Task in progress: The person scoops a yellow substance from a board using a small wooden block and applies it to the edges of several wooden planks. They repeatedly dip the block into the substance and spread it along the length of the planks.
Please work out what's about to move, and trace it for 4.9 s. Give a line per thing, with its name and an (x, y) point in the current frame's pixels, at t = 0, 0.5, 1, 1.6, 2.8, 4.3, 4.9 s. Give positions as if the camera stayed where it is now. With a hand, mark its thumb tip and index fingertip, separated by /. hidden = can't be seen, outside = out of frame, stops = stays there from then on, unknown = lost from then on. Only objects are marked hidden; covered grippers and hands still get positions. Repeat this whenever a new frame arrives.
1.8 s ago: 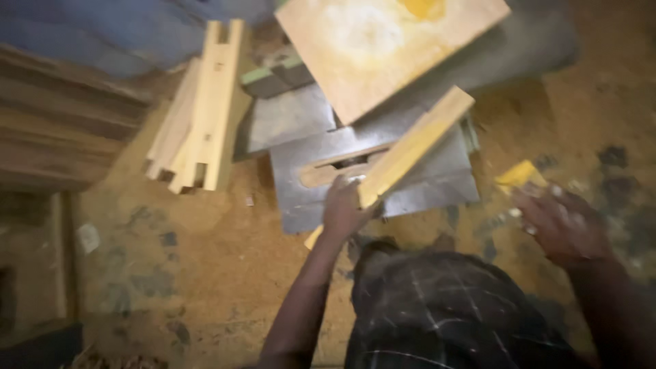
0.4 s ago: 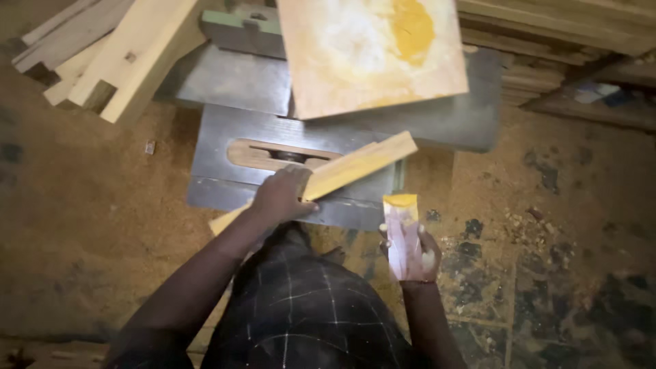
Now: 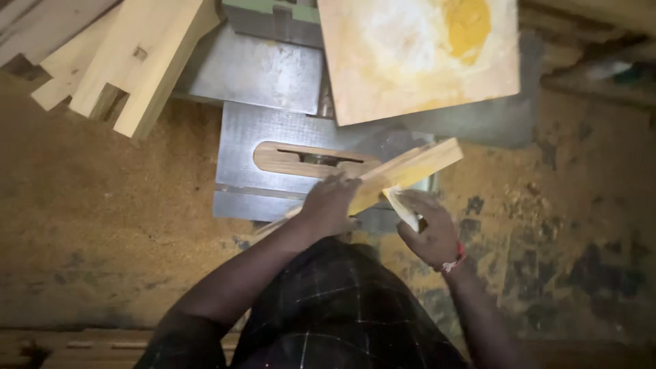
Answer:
notched wooden plank: (364, 188) (353, 183) (356, 187) (347, 186) (350, 186) (325, 193) (317, 190)
small wooden spreader block: (403, 208) (386, 192) (410, 188) (442, 163) (370, 184) (481, 200) (473, 203)
left hand: (358, 223)/(359, 179) (349, 197)/(352, 175) (350, 194)/(352, 181) (344, 207)/(349, 177) (330, 227)/(323, 183) (398, 184)/(400, 151) (423, 160)/(407, 134)
right hand: (399, 222)/(400, 195) (386, 206)/(384, 181) (407, 198)/(410, 175) (444, 186)/(445, 161) (379, 202)/(367, 185) (476, 216)/(487, 193) (480, 216)/(469, 207)

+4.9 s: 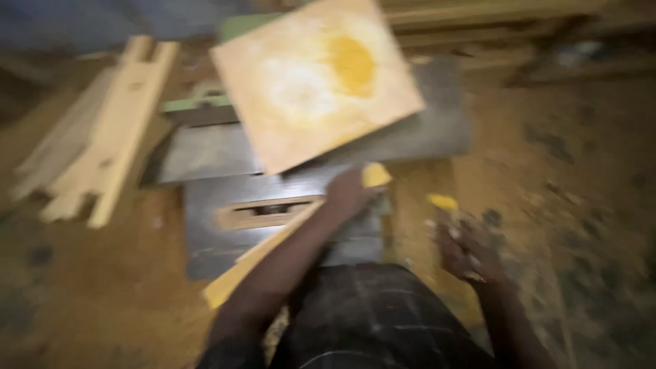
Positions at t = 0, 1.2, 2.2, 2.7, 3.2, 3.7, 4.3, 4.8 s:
notched wooden plank: (295, 234) (324, 221) (305, 219) (302, 222) (297, 222) (300, 224) (297, 222) (303, 223)
small wooden spreader block: (449, 220) (396, 257) (338, 252) (353, 237) (337, 240) (300, 236) (313, 225) (328, 210)
left hand: (383, 189)/(369, 170) (280, 248)/(282, 220) (290, 255)/(282, 222) (308, 254)/(294, 215) (279, 235)/(273, 212) (287, 232)/(279, 208) (284, 226)/(280, 209) (282, 227)/(283, 210)
right hand: (457, 231)/(449, 226) (409, 249)/(390, 240) (348, 236)/(330, 234) (362, 222)/(349, 211) (347, 229)/(333, 224) (301, 252)/(297, 233) (310, 242)/(312, 222) (325, 227)/(326, 206)

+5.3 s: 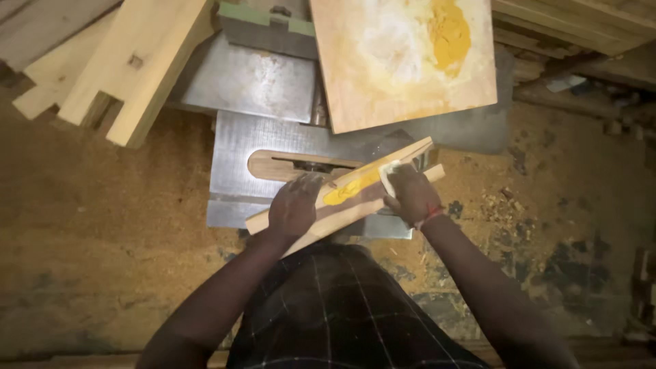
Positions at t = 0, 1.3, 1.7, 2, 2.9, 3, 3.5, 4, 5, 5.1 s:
notched wooden plank: (343, 199) (330, 199) (330, 195) (319, 201) (326, 204) (327, 207) (334, 202) (326, 204) stops
small wooden spreader block: (390, 178) (387, 171) (422, 155) (396, 192) (377, 190) (384, 184) (413, 166) (421, 163) (437, 148) (457, 141)
left hand: (312, 195)/(320, 180) (330, 224)/(318, 179) (321, 228)/(306, 180) (305, 235)/(292, 183) (338, 200)/(333, 171) (341, 207)/(333, 175) (325, 228)/(311, 181) (324, 226)/(309, 185) (324, 229)/(310, 179) (326, 228)/(311, 178)
right hand: (387, 198)/(393, 178) (395, 177)/(389, 175) (431, 171)/(419, 163) (421, 187)/(400, 177) (375, 204)/(372, 184) (382, 199)/(382, 179) (408, 183)/(411, 164) (421, 173)/(417, 160) (421, 165)/(418, 164) (444, 156)/(437, 152)

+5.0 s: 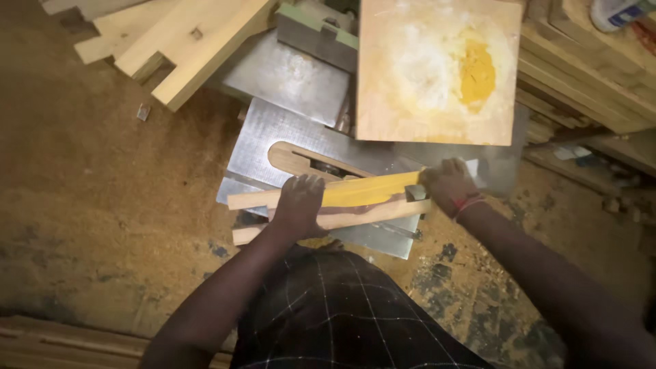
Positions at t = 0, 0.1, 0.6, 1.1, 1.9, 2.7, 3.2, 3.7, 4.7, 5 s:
notched wooden plank: (330, 203) (334, 203) (339, 198) (339, 198) (331, 194) (334, 197) (340, 201) (342, 191) (324, 198) (326, 194)
small wooden spreader block: (446, 174) (466, 172) (499, 126) (491, 101) (417, 229) (336, 245) (402, 212) (384, 225) (388, 222) (360, 224)
left hand: (324, 232)/(319, 180) (326, 231)/(321, 179) (357, 126)/(335, 111) (351, 97)/(349, 94) (282, 222)/(288, 179) (300, 237)/(305, 175) (300, 234)/(308, 172) (309, 235)/(303, 168) (299, 246)/(304, 183) (300, 244)/(306, 180)
right hand: (428, 189)/(426, 187) (451, 184)/(445, 180) (516, 119)/(503, 105) (481, 116)/(485, 111) (425, 237)/(417, 220) (329, 256)/(341, 242) (408, 207)/(418, 198) (381, 223)/(385, 221) (384, 216)/(392, 228) (357, 222)/(365, 232)

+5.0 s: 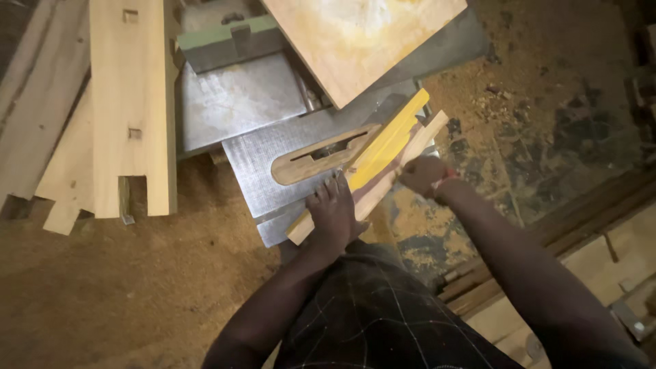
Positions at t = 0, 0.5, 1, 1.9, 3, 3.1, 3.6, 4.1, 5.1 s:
notched wooden plank: (367, 174) (369, 178) (352, 191) (358, 190) (368, 177) (365, 175) (368, 174) (365, 177) (354, 172)
small wooden spreader block: (401, 174) (444, 194) (483, 198) (441, 172) (366, 198) (367, 200) (368, 189) (379, 176) (382, 156)
left hand: (366, 225)/(337, 171) (380, 207)/(360, 160) (439, 148)/(431, 102) (353, 208)/(338, 192) (329, 201)/(322, 181) (329, 199)/(323, 179) (334, 200)/(328, 177) (334, 198)/(329, 178) (325, 191)/(324, 171)
right hand: (399, 175)/(408, 178) (448, 199)/(444, 192) (486, 202)/(477, 196) (443, 184)/(436, 165) (367, 218)/(367, 202) (371, 216)/(370, 198) (373, 202)/(374, 188) (383, 190)/(375, 170) (377, 159)/(387, 155)

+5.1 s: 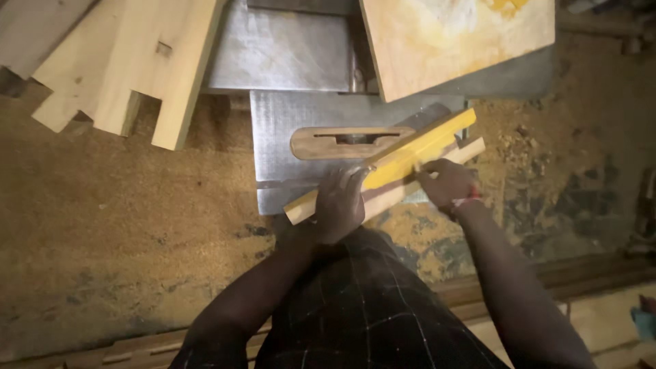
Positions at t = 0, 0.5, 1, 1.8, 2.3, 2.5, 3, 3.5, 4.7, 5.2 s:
notched wooden plank: (387, 176) (379, 182) (384, 184) (357, 190) (381, 187) (381, 181) (381, 179) (382, 181) (391, 182) (345, 155)
small wooden spreader block: (421, 170) (403, 182) (444, 163) (510, 41) (446, 184) (423, 190) (403, 193) (404, 182) (477, 145) (426, 148)
left hand: (356, 188)/(365, 169) (349, 192)/(356, 171) (346, 179)/(341, 150) (426, 114)/(425, 109) (358, 157)/(354, 149) (358, 156)/(357, 139) (356, 158)/(358, 139) (359, 157)/(359, 137) (366, 214)/(354, 179) (351, 187)/(312, 192)
right hand: (416, 172)/(425, 170) (401, 198)/(403, 176) (439, 169)/(440, 164) (517, 49)/(507, 43) (450, 182)/(440, 165) (419, 203)/(419, 182) (401, 207)/(406, 192) (400, 202)/(401, 182) (476, 159)/(479, 139) (437, 157)/(424, 138)

